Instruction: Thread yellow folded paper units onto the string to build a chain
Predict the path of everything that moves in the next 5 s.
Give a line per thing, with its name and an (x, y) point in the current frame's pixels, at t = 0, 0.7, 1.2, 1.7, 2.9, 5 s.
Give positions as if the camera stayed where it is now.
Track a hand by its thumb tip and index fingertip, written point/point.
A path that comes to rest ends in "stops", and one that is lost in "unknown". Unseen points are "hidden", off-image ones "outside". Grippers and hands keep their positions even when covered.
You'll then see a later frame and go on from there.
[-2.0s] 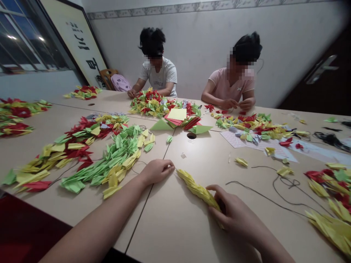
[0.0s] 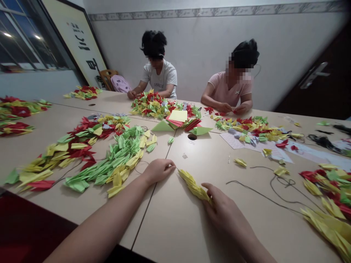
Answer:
tightly packed yellow paper chain: (199, 191) (198, 194) (181, 164) (181, 155) (190, 180) (179, 173)
left hand: (175, 167)/(175, 169) (174, 160)/(172, 165) (176, 170)/(175, 152) (184, 181)/(187, 172) (179, 173)/(177, 168) (170, 183)/(172, 163)
right hand: (208, 201)/(200, 188) (174, 164)/(171, 169) (178, 139)/(174, 144) (196, 113)/(189, 117) (254, 174)/(251, 173) (268, 207)/(274, 190)

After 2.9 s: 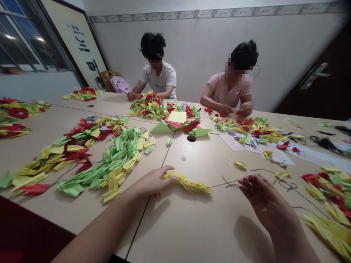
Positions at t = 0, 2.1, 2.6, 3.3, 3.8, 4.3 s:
tightly packed yellow paper chain: (188, 184) (177, 176) (183, 179) (190, 182) (229, 199) (326, 244)
left hand: (177, 177)/(175, 171) (168, 187)/(170, 166) (169, 178)/(171, 175) (173, 184)/(177, 172) (195, 206)/(203, 190) outside/(325, 220)
right hand: (255, 178)/(252, 177) (270, 214)/(275, 196) (210, 189)/(207, 192) (221, 186)/(220, 192) unknown

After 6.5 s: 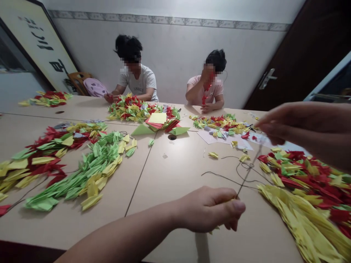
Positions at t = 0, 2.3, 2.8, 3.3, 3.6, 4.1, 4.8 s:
tightly packed yellow paper chain: (215, 228) (284, 208) (238, 183) stops
loosely strung yellow paper chain: (96, 186) (96, 186) (96, 186) (96, 186) (94, 187) (102, 189) (108, 191)
left hand: (244, 205)/(240, 225) (250, 176)/(252, 177) (145, 173)/(151, 171) (100, 203)/(86, 192) (92, 202)/(91, 192) (96, 205)/(87, 196) (101, 214)/(97, 200)

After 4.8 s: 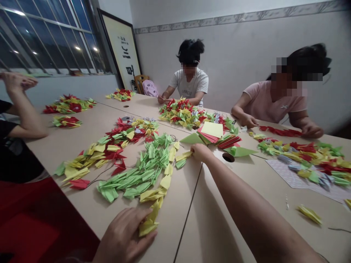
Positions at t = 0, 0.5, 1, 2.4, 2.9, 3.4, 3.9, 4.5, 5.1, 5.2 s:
loosely strung yellow paper chain: (156, 199) (158, 194) (175, 207) (228, 202) (217, 199) (226, 203) (224, 205) (235, 207) (238, 211) (238, 212)
green folded paper unit: (180, 163) (189, 177) stops
left hand: (152, 231)/(151, 212) (151, 224)/(149, 205) (151, 230)/(150, 210) (210, 204)/(215, 194) (210, 204)/(213, 194) (211, 205)/(214, 197) (210, 203)/(211, 192) (221, 208)/(220, 200) (213, 206)/(212, 194) (221, 213)/(218, 193)
right hand: (189, 153)/(190, 152) (217, 153)/(215, 156) (256, 175)/(255, 176) outside (227, 203)/(222, 199) (229, 206)/(225, 188) (230, 214)/(225, 198) (244, 215)/(236, 206) (256, 221)/(248, 209) (255, 220)/(248, 210)

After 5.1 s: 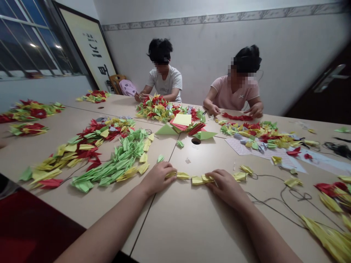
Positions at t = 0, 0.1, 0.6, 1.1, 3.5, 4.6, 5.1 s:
loosely strung yellow paper chain: (198, 180) (198, 180) (207, 181) (210, 182) (202, 178) (196, 182) (197, 181)
left hand: (177, 179)/(178, 171) (182, 182)/(182, 168) (199, 182)/(197, 177) (212, 188)/(209, 174) (212, 184)/(210, 160) (181, 189)/(182, 175) (177, 185)/(178, 166)
right hand: (209, 183)/(206, 177) (209, 183)/(205, 177) (212, 185)/(208, 180) (236, 182)/(231, 173) (295, 182)/(299, 186) (209, 186)/(207, 180) (214, 185)/(213, 175)

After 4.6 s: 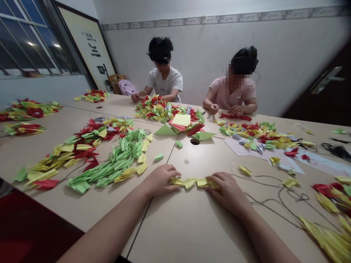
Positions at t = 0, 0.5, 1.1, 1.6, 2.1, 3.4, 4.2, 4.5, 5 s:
loosely strung yellow paper chain: (195, 183) (196, 181) (199, 182) (195, 180) (188, 177) (193, 180) (190, 179) (190, 179) (187, 177)
left hand: (179, 190)/(181, 176) (176, 186)/(177, 167) (187, 186)/(188, 164) (200, 193)/(199, 174) (237, 213)/(227, 182) (210, 192)/(205, 169) (129, 181)/(130, 169) (162, 182)/(162, 167) (225, 191)/(220, 178)
right hand: (207, 187)/(205, 181) (213, 186)/(212, 176) (243, 179)/(242, 174) (245, 178)/(242, 175) (246, 179)/(242, 176) (238, 183)/(236, 174) (238, 183)/(236, 177) (251, 182)/(246, 176) (229, 184)/(228, 187)

